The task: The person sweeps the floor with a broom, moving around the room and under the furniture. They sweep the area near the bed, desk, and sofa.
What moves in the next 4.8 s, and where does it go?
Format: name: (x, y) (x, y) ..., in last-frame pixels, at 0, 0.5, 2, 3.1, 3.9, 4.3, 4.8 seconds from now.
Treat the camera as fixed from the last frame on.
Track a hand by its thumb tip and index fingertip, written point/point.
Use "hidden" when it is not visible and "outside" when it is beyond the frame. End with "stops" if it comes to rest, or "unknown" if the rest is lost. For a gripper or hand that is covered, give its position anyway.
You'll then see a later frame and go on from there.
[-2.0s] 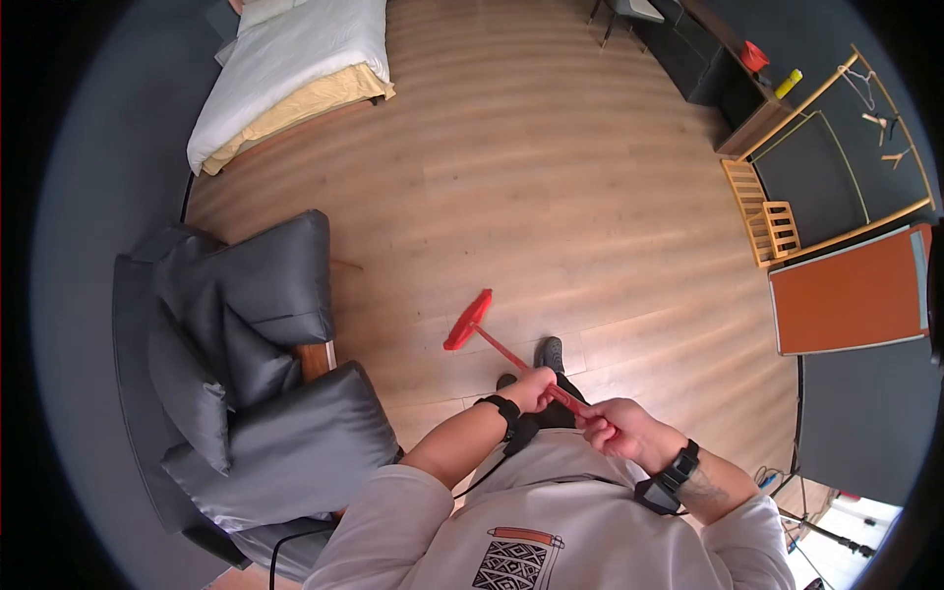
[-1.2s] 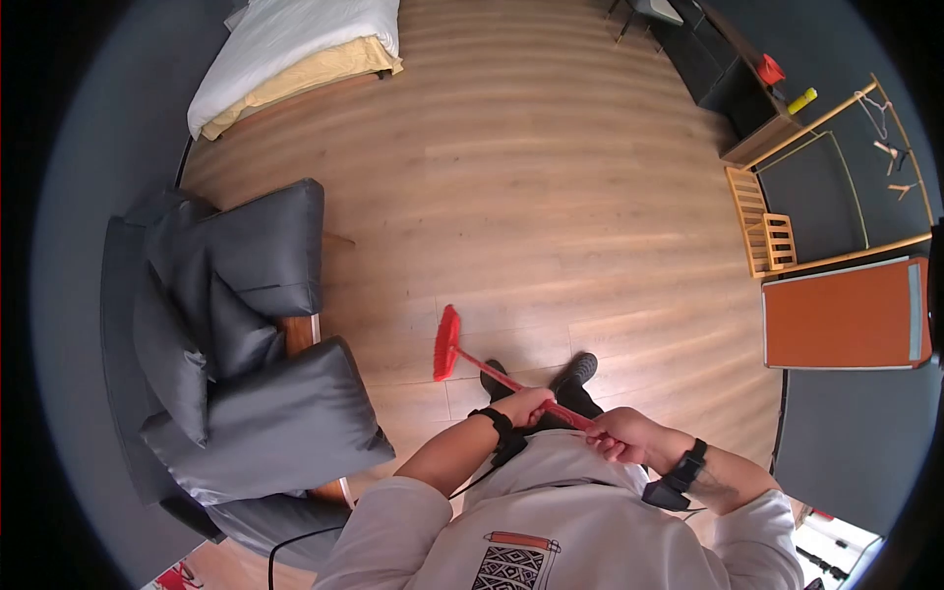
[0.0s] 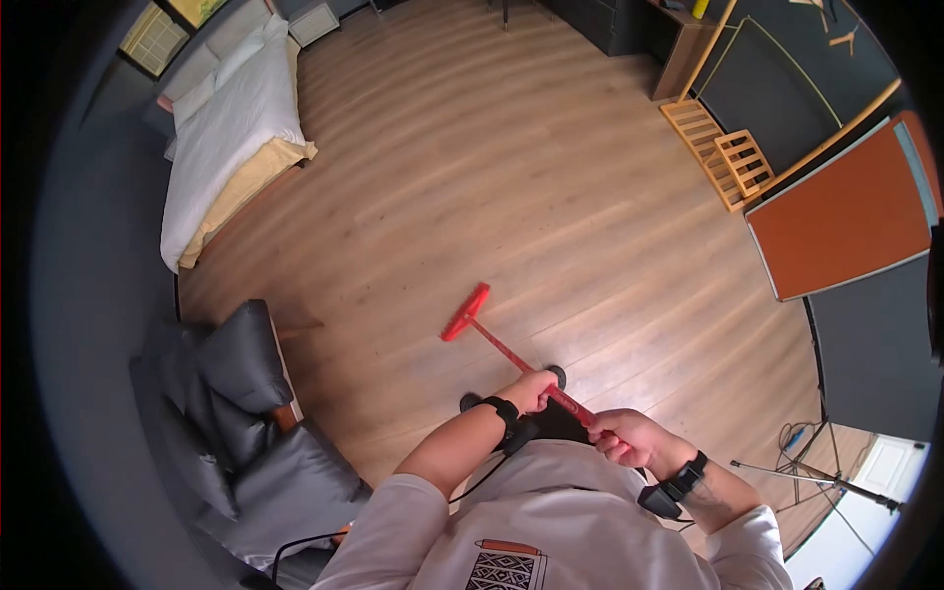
red broom: (507, 353) (565, 338) (603, 229) (727, 231) (741, 190) (758, 161) (746, 155)
left hand: (556, 383)/(549, 383) (602, 379)/(597, 377) (636, 294)/(631, 293) (737, 279)/(735, 280) (752, 239)/(751, 239) (770, 214)/(768, 213) (761, 204)/(759, 200)
right hand: (593, 428)/(599, 428) (642, 414)/(640, 415) (683, 307)/(687, 311) (792, 282)/(793, 284) (802, 232)/(804, 233) (820, 194)/(821, 194) (801, 191)/(798, 187)

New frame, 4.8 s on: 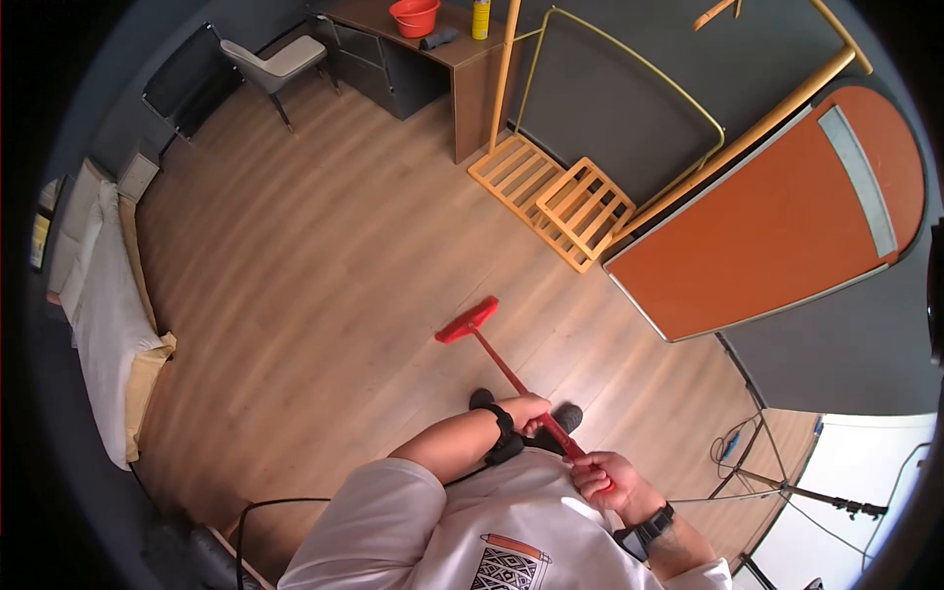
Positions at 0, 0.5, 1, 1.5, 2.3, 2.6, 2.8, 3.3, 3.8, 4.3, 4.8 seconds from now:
red broom: (507, 372) (546, 351) (610, 326) (648, 282) (690, 315) (669, 342) (667, 359) (646, 360) (652, 369) (620, 329) (624, 356)
left hand: (550, 414)/(542, 417) (584, 388)/(576, 393) (636, 366)/(637, 374) (673, 323)/(671, 329) (697, 351)/(693, 357) (675, 379)/(674, 384) (669, 394)/(671, 401) (656, 419)/(663, 429) (676, 457)/(674, 463) (667, 401)/(664, 408) (697, 438)/(695, 441)
right hand: (580, 461)/(572, 462) (624, 442)/(616, 438) (686, 392)/(681, 391) (711, 347)/(705, 344) (723, 379)/(719, 378) (691, 404)/(691, 420) (691, 406)/(694, 421) (628, 391)/(630, 395) (626, 427)/(634, 426) (607, 377)/(615, 374) (628, 417)/(631, 413)

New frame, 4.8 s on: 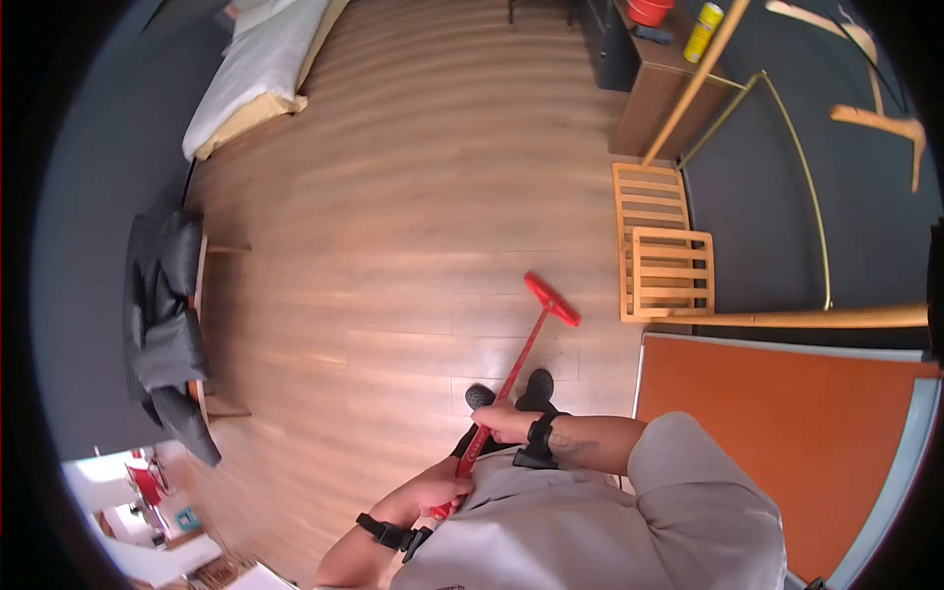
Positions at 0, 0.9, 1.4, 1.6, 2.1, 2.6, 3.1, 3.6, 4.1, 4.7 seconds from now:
red broom: (518, 366) (427, 395) (392, 385) (370, 401) (364, 351) (321, 346) (323, 324) (291, 313) (265, 341) (246, 337)
left hand: (473, 486)/(469, 485) (395, 494)/(389, 493) (364, 464)/(355, 465) (336, 476)/(329, 477) (334, 433)/(329, 432) (272, 428)/(272, 425) (285, 402)/(278, 405) (255, 394)/(254, 395) (238, 402)/(233, 406) (225, 400)/(222, 402)
right hand: (477, 419)/(484, 421) (412, 438)/(417, 437) (394, 414)/(396, 414) (376, 425)/(379, 429) (370, 382)/(372, 387) (319, 391)/(323, 396) (335, 382)/(335, 384) (295, 365)/(298, 366) (272, 381)/(275, 382) (261, 374)/(261, 374)

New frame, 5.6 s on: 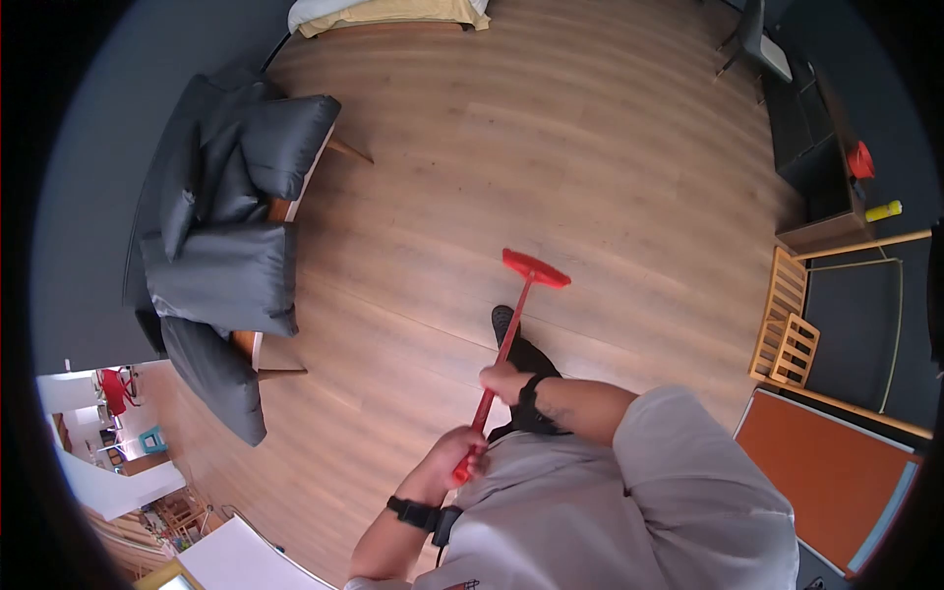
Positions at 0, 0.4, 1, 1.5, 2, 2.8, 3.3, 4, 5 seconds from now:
red broom: (510, 335) (449, 305) (420, 283) (391, 243) (316, 280) (281, 238) (272, 199) (255, 222) (281, 289)
left hand: (485, 442)/(474, 446) (391, 421)/(390, 417) (365, 383)/(359, 384) (332, 342)/(331, 341) (256, 351)/(253, 352) (223, 306)/(222, 307) (225, 265)/(226, 264) (228, 255)/(231, 264) (315, 329)/(315, 328)
right hand: (495, 391)/(490, 388) (421, 368)/(425, 374) (407, 358)/(407, 361) (375, 308)/(379, 309) (309, 335)/(312, 335) (272, 299)/(273, 300) (264, 252)/(267, 254) (267, 264)/(271, 265) (274, 350)/(271, 354)

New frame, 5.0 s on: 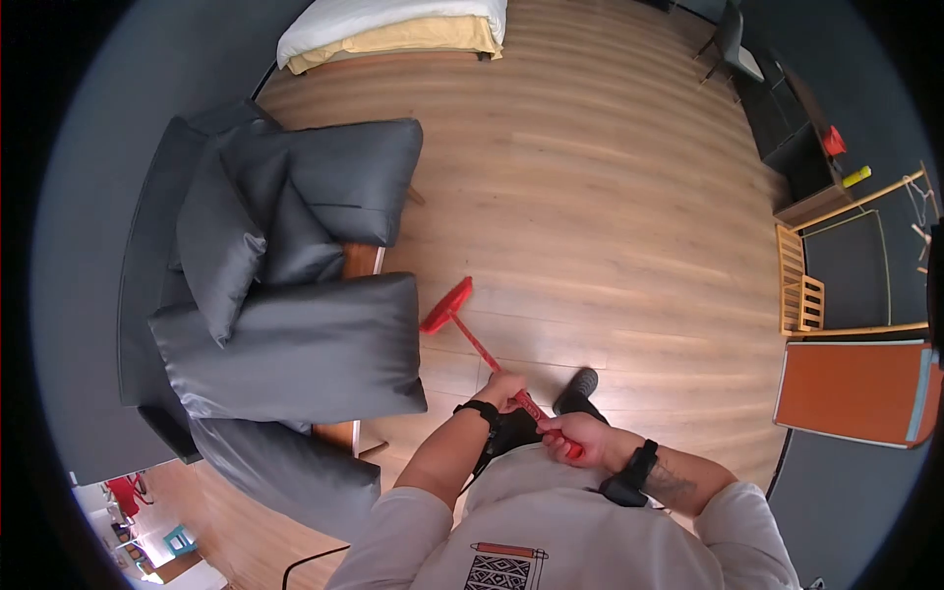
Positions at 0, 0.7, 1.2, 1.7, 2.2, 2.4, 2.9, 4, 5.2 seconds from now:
red broom: (484, 353) (487, 379) (562, 387) (577, 385) (578, 360) (596, 380) (642, 399) (723, 421) (792, 402)
left hand: (526, 388)/(524, 386) (519, 392)/(521, 389) (586, 405)/(583, 402) (602, 418)/(603, 418) (594, 400)/(596, 399) (607, 423)/(609, 422) (639, 439)/(639, 439) (699, 452)/(699, 451) (768, 446)/(769, 445)
right hand: (544, 423)/(544, 430) (565, 421)/(564, 424) (649, 450)/(649, 449) (652, 464)/(659, 466) (639, 459)/(635, 460) (647, 477)/(651, 477) (682, 508)/(685, 506) (738, 502)/(740, 503) (814, 479)/(812, 476)

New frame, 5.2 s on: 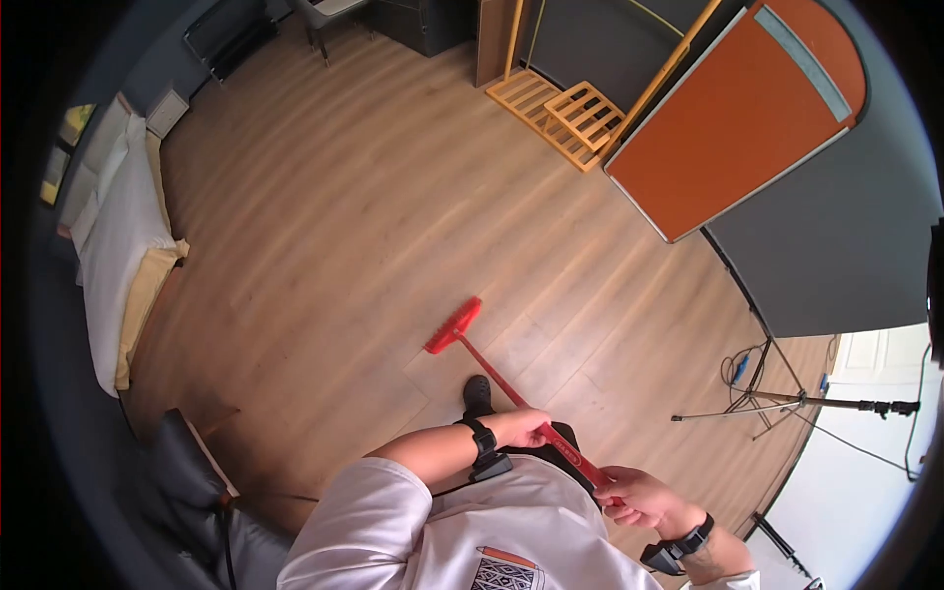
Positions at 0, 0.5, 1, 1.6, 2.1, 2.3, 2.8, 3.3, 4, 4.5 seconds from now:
red broom: (500, 381) (535, 336) (610, 277) (666, 281) (648, 227) (672, 224) (661, 183) (711, 179) (731, 171) (745, 167)
left hand: (550, 422)/(548, 422) (570, 374)/(570, 373) (621, 310)/(619, 310) (671, 316)/(673, 317) (661, 266)/(661, 271) (686, 264)/(686, 269) (677, 226)/(679, 230) (720, 220)/(719, 219) (745, 205)/(746, 210) (755, 198)/(756, 202)
right hand: (599, 493)/(598, 486) (627, 405)/(620, 405) (705, 328)/(697, 327) (752, 321)/(748, 321) (737, 270)/(729, 270) (759, 246)/(753, 246) (745, 225)/(736, 222) (781, 206)/(775, 204) (784, 203)/(780, 201) (797, 199)/(790, 198)

